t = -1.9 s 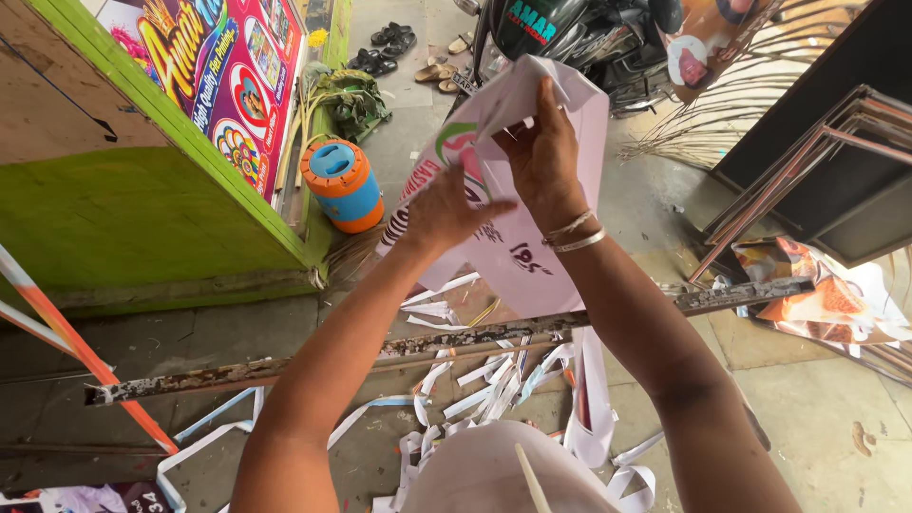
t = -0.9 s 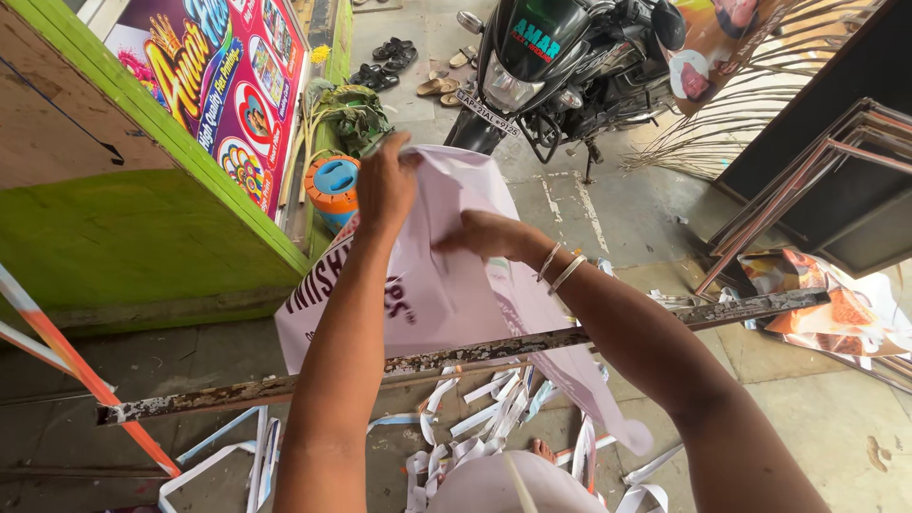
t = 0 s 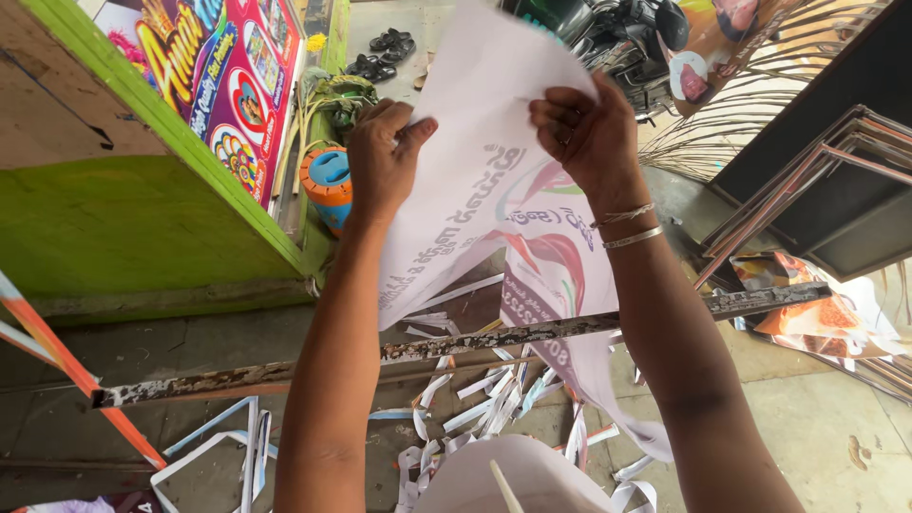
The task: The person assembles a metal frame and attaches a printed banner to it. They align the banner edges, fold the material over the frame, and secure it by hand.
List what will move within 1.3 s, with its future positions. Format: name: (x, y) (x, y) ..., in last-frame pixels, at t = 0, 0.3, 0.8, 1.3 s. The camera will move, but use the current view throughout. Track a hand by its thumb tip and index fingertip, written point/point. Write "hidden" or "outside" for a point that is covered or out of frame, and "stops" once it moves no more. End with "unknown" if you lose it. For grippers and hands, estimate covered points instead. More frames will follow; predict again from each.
printed white flex banner: (477, 200) (500, 213) (466, 237) (460, 255)
left hand: (433, 124)/(405, 134) (457, 130)/(449, 123) (381, 96)/(383, 103) (451, 135)/(465, 117)
right hand: (604, 74)/(555, 100) (529, 88)/(579, 51) (566, 188)/(602, 184) (496, 168)/(509, 162)

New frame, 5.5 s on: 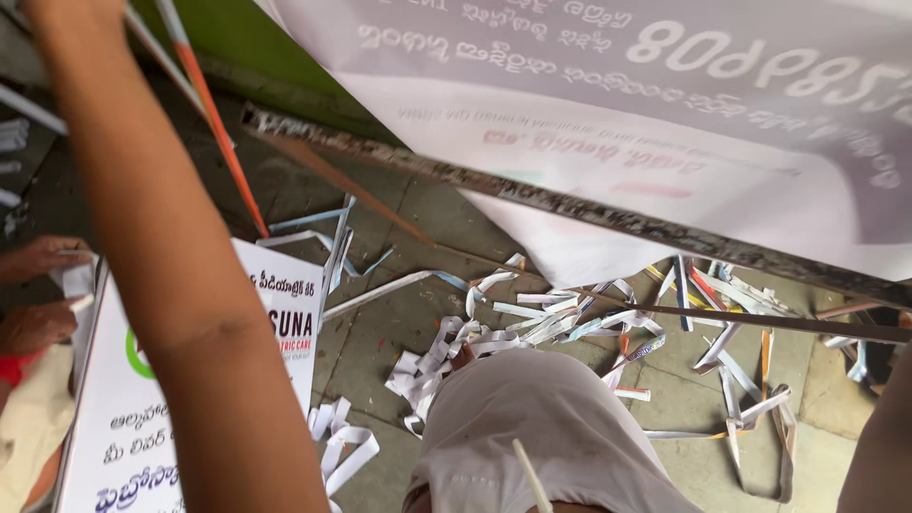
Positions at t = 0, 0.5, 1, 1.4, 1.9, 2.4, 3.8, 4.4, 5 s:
printed white flex banner: hidden (547, 150) (526, 180) (530, 221) (572, 253) (666, 273) (789, 287) (777, 291) (831, 314)
rectangular metal frame: (598, 217) (598, 217) (526, 289) (529, 282) (553, 310) (669, 337) (837, 368) (821, 367) (871, 403)

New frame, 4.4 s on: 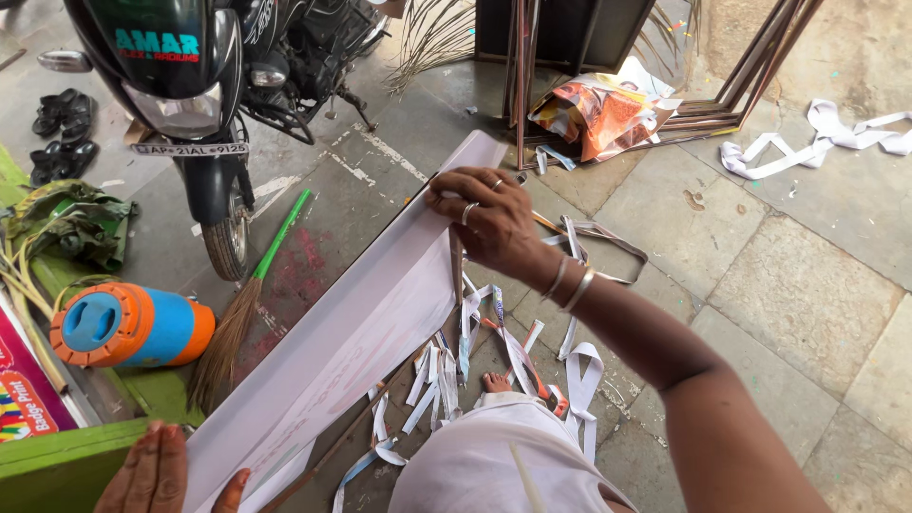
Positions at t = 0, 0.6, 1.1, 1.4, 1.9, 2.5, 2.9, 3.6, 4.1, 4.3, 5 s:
printed white flex banner: (342, 342) (373, 318) (360, 332) (392, 305) (285, 392) (320, 331) (318, 334) (272, 339) (262, 368) (259, 374) (268, 364)
rectangular metal frame: (378, 392) (398, 390) (363, 433) (369, 414) (304, 407) (323, 378) (316, 371) (281, 355) (274, 382) (270, 388) (284, 379)
white glue bottle with long nozzle: (527, 482) (527, 482) (527, 482) (527, 482) (527, 482) (527, 482) (527, 482) (527, 482) (527, 482) (527, 482) (562, 206)
left hand: (237, 466)/(177, 419) (242, 387)/(261, 334) (334, 409)/(271, 342) (423, 329)/(378, 249) (376, 298)/(372, 227) (395, 308)/(400, 254) (390, 298)/(399, 241) (359, 248)/(354, 202) (397, 258)/(393, 202) (409, 259)/(389, 206) (391, 243)/(381, 206)
right hand: (446, 214)/(427, 202) (435, 226)/(404, 213) (435, 269)/(400, 245) (437, 268)/(402, 246) (518, 201)/(505, 187) (535, 202)/(521, 204) (520, 182)/(505, 188) (428, 209)/(400, 189) (436, 201)/(411, 195) (446, 176)/(424, 173) (540, 212)/(526, 191)

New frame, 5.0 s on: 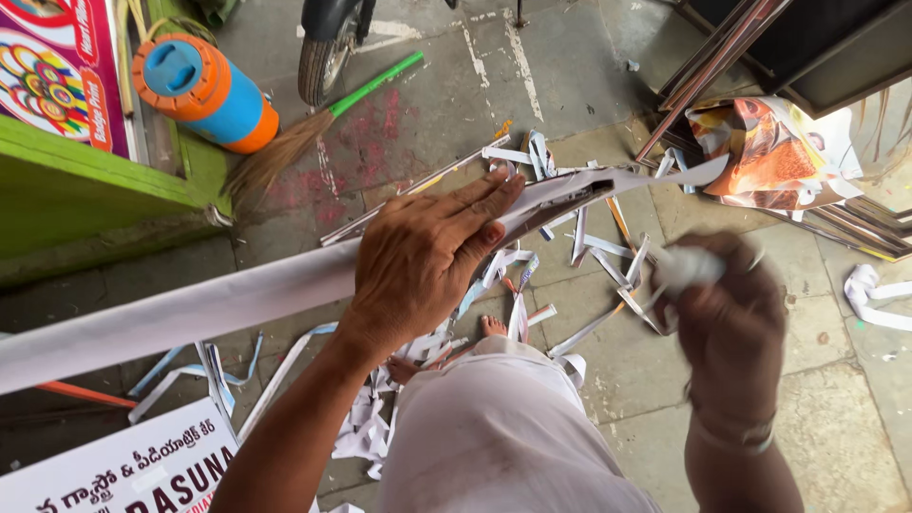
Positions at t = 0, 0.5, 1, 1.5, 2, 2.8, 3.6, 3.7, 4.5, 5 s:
printed white flex banner: (314, 281) (320, 287) (324, 282) (327, 279) (321, 258) (320, 258) (298, 262) (300, 263) (324, 205) (299, 193)
rectangular metal frame: (321, 296) (320, 306) (324, 310) (326, 309) (319, 293) (312, 304) (327, 299) (328, 298) (342, 256) (322, 251)
white glue bottle with long nozzle: (687, 266) (671, 207) (702, 195) (731, 196) (753, 190) (487, 75) (505, 79) (508, 81) (475, 26) outside
left hand: (505, 228)/(520, 179) (502, 234)/(515, 186) (504, 233)/(518, 182) (508, 231)/(521, 175) (508, 224)/(513, 153) (469, 192)/(467, 145) (263, 253)/(227, 190) (256, 259)/(235, 216) (243, 225)/(216, 194) (217, 194)/(197, 159)
right hand: (688, 300)/(685, 259) (631, 220)/(662, 196) (649, 204)/(688, 182) (685, 196)/(723, 177) (742, 180)/(754, 164) (470, 98)/(494, 63) (466, 105)/(491, 76) (473, 108)/(497, 77) outside/(461, 19) outside

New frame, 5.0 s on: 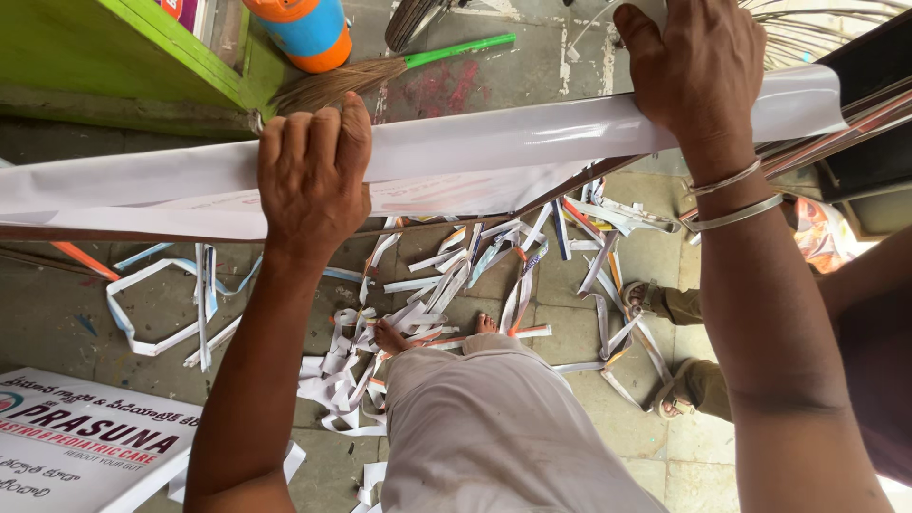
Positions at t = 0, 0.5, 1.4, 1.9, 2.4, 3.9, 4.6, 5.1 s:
printed white flex banner: (428, 160) (427, 161) (411, 157) (306, 181) (248, 192) (37, 242) outside (218, 198)
rectangular metal frame: (428, 224) (425, 229) (415, 233) (334, 249) (255, 255) (45, 281) outside (226, 241)
white glue bottle with long nozzle: (644, 11) (648, 9) outside outside outside (289, 104) (24, 227) outside
left hand: (348, 131)/(348, 91) (344, 129)/(347, 90) (347, 135)/(355, 80) (146, 156)/(114, 102) (182, 171)/(145, 121) outside outside outside
right hand: (631, 11)/outside outside/(639, 3) outside outside (263, 34)/outside (219, 132)/(252, 150) outside outside

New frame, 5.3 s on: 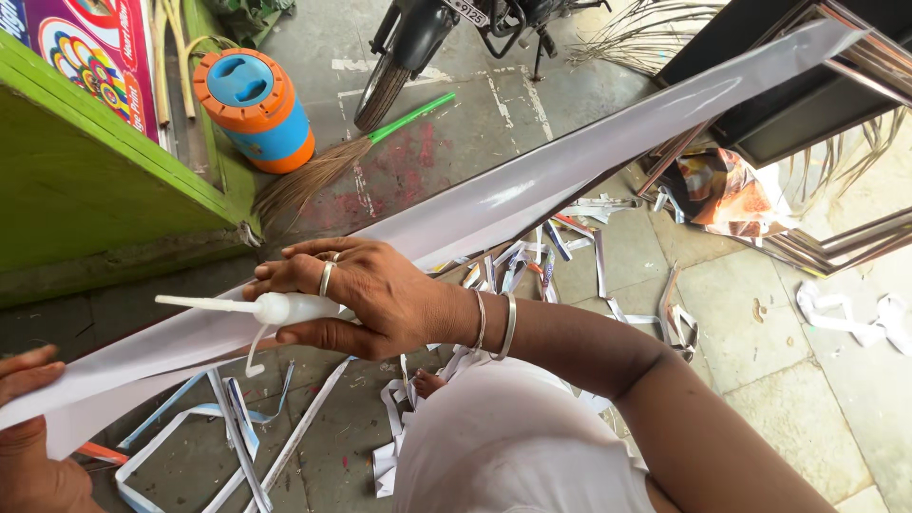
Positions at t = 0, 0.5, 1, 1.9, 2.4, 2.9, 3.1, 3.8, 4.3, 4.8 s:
printed white flex banner: (477, 211) (455, 219) (313, 285) (319, 287) (351, 266) (350, 253) (335, 258) (304, 262) (273, 268) (400, 234)
rectangular metal frame: (492, 245) (465, 252) (264, 265) (278, 260) (337, 250) (357, 277) (349, 283) (313, 280) (289, 293) (426, 271)
white glue bottle with long nozzle: (292, 308) (338, 271) (446, 153) (456, 155) (577, 365) (499, 439) stops
left hand: (56, 411)/(57, 393) (72, 374)/(82, 350) (63, 323)/(81, 311) (60, 332)/(72, 314) (25, 374)/(65, 340) (14, 401)/(90, 367) (35, 401)/(102, 370) (51, 382)/(97, 358) outside/(84, 363) outside/(9, 330)
right hand: (286, 346)/(266, 291) (317, 318)/(304, 271) (313, 280)/(291, 238) (302, 256)/(301, 230) (442, 429)/(393, 396) (289, 332)/(236, 278) (258, 338)/(203, 291) (229, 288)/(174, 288) (205, 315)/(134, 302) (205, 318)/(146, 294)

